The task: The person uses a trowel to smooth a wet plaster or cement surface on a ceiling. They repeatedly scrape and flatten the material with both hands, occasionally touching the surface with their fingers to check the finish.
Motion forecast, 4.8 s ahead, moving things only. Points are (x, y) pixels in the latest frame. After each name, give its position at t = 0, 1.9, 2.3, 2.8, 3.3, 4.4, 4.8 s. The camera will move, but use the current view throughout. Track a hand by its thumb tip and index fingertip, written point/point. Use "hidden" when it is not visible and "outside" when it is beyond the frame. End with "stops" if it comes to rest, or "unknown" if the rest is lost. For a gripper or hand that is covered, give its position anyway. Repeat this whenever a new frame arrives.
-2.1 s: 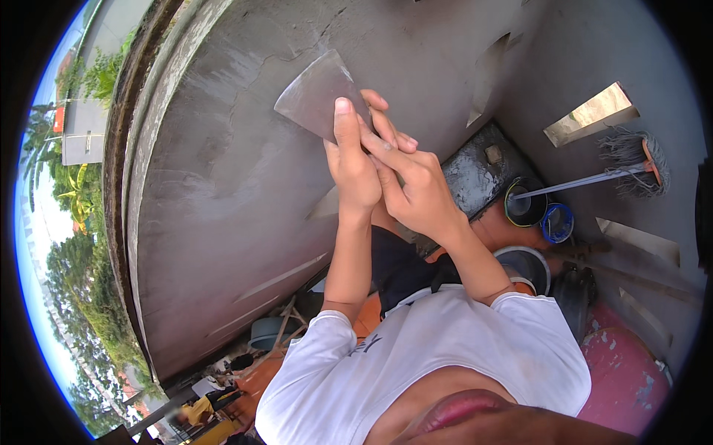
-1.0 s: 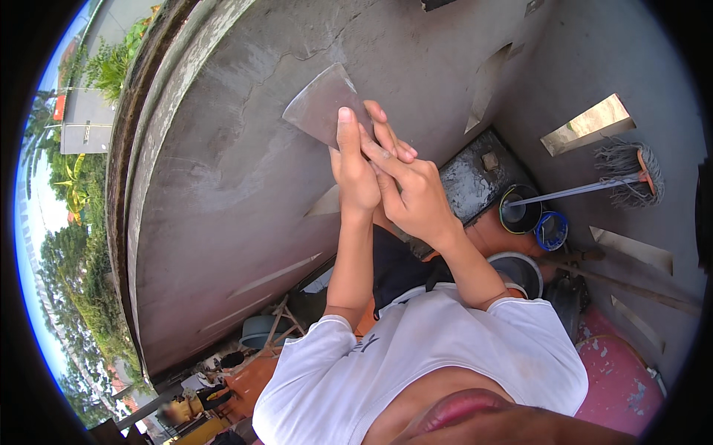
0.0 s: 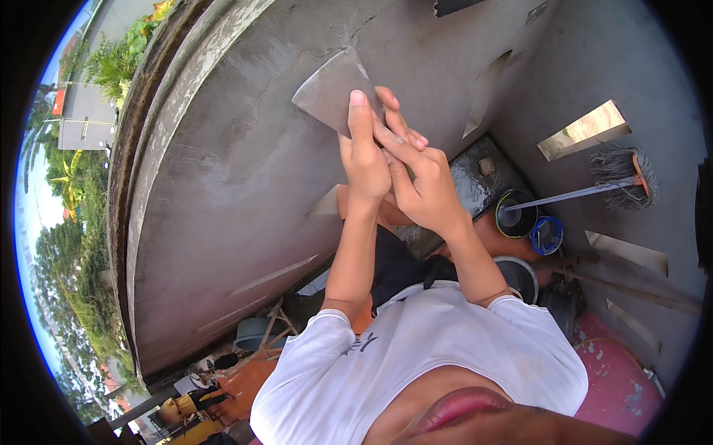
metal putty knife with pale handle: (354, 111) (459, 190) (484, 213) (350, 146) (355, 135) (346, 122) (348, 111)
left hand: (348, 92)/(395, 99) (407, 109)/(371, 61) (454, 176)/(462, 151) (385, 195)/(390, 171) (400, 185)/(379, 160) (392, 184)/(377, 153) (393, 172)/(381, 143)
right hand: (388, 152)/(371, 123) (453, 197)/(469, 170) (488, 211)/(484, 219) (356, 131)/(348, 138) (364, 108)/(353, 129) (354, 101)/(354, 130) (361, 81)/(361, 114)

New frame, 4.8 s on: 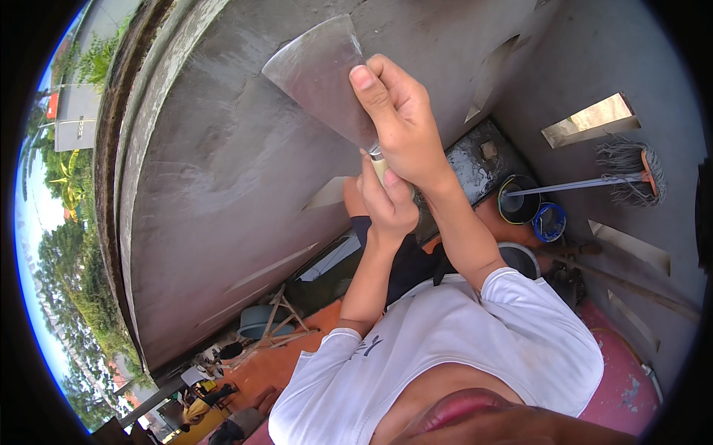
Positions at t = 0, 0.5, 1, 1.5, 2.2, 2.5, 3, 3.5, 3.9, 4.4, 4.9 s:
metal putty knife with pale handle: (343, 106) (359, 143) (395, 168) (309, 189) (303, 157) (294, 173) (318, 123) (312, 146) (321, 110) (307, 152) (315, 142)
left hand: (394, 171)/(380, 137) (405, 189)/(396, 159) (400, 208)/(414, 202) (342, 232)/(332, 220) (336, 225)/(323, 215) (329, 238)/(317, 228) (347, 199)/(332, 189) (342, 214)/(338, 208) (348, 182)/(339, 178) (332, 216)/(332, 212) (343, 212)/(335, 208)
right hand: (356, 74)/(357, 110) (366, 115)/(373, 143) (405, 155)/(403, 169) (315, 171)/(320, 193) (323, 137)/(321, 171) (315, 154)/(312, 184) (345, 94)/(334, 140) (337, 114)/(333, 158) (345, 88)/(339, 120) (324, 129)/(319, 163) (335, 112)/(332, 156)

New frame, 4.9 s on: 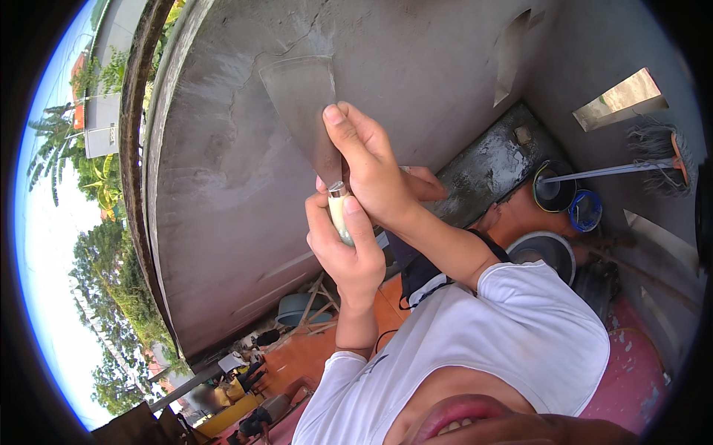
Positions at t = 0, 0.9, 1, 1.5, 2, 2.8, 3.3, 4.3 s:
metal putty knife with pale handle: (316, 136) (329, 106) (336, 90) (357, 184) (385, 202) (361, 165) (361, 161) (348, 155)
left hand: (349, 201)/(345, 198) (363, 173)/(357, 172) (368, 166)/(362, 166) (418, 211)/(412, 193) (344, 190)/(378, 163) (312, 152)/(370, 133) (315, 156)/(367, 118) (299, 161)/(349, 139)
right hand: (330, 107)/(333, 148) (346, 73)/(342, 118) (350, 67)/(344, 113) (349, 167)/(372, 180) (415, 214)/(393, 201) (395, 173)/(388, 180) (390, 164)/(374, 177) (386, 180)/(377, 127)

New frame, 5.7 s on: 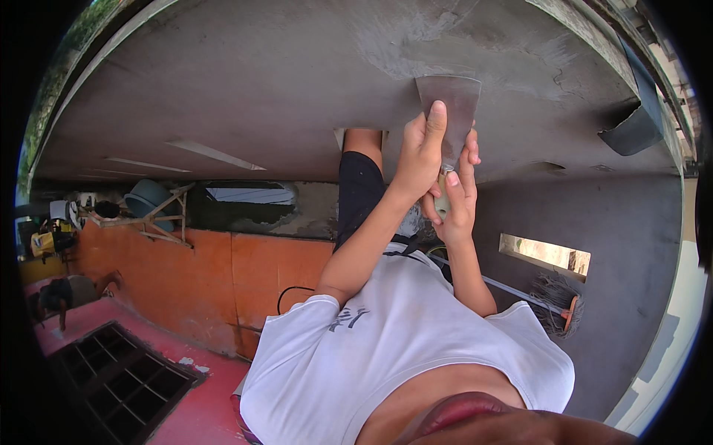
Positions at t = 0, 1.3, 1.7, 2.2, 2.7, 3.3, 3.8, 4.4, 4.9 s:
metal putty knife with pale handle: (448, 136) (403, 96) (425, 137) (417, 124) (411, 113) (417, 123) (399, 95) (382, 90) (410, 132)
left hand: (435, 99)/(468, 127) (365, 56)/(426, 89) (398, 98)/(439, 132) (384, 84)/(432, 118) (381, 75)/(431, 109) unknown
right hand: (453, 171)/(458, 134) (408, 152)/(421, 105) (428, 178)/(441, 138) (416, 168)/(439, 126) (418, 158)/(427, 118) (415, 164)/(421, 120) (408, 147)/(428, 103) (392, 147)/(394, 101) (417, 170)/(419, 130)

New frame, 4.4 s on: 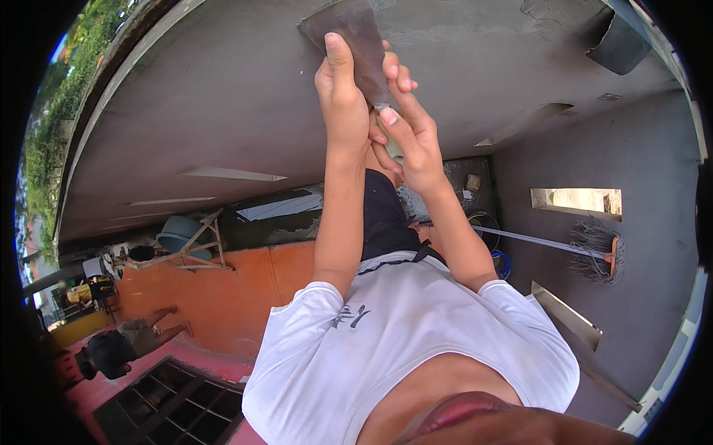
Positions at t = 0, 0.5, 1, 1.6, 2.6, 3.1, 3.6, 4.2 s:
metal putty knife with pale handle: (363, 67) (404, 100) (393, 94) (404, 105) (399, 106) (400, 101) (390, 95) (384, 91)
left hand: (328, 42)/(387, 55) (373, 68)/(419, 83) (372, 60)/(413, 83) (376, 71)/(422, 94) (370, 69)/(416, 96) (372, 64)/(421, 92) (354, 61)/(410, 85) (349, 55)/(405, 80)
right hand: (389, 117)/(380, 75) (422, 135)/(414, 98) (405, 133)/(407, 93) (413, 145)/(418, 106) (406, 148)/(413, 105) (407, 143)/(416, 101) (400, 137)/(396, 102) (397, 130)/(388, 99)

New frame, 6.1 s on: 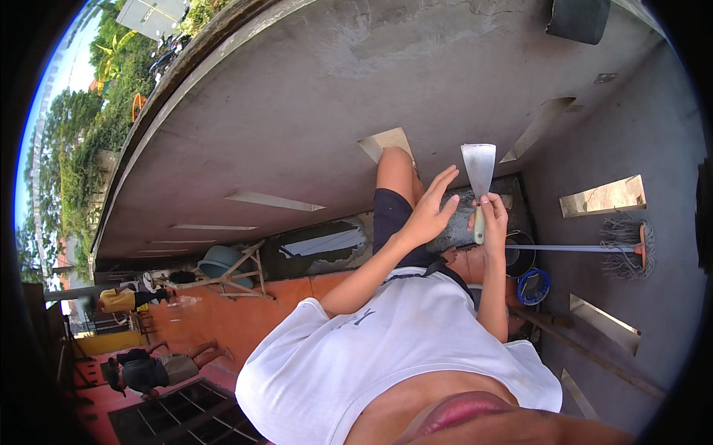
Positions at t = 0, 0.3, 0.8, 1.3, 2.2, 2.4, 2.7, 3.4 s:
metal putty knife with pale handle: (480, 187) (439, 159) (409, 117) (411, 117) (414, 112) (418, 115) stops
left hand: (456, 198)/(455, 168) (433, 179)/(452, 174) (401, 158)/(418, 150) (406, 164)/(407, 156) (410, 164)/(413, 155) (417, 166)/(420, 150) (422, 169)/(424, 148) (423, 165)/(429, 148)
right hand: (486, 197)/(480, 197) (442, 159)/(445, 175) (403, 112)/(406, 116) (399, 102)/(401, 103) (401, 97)/(405, 97) (404, 101)/(406, 94) stops

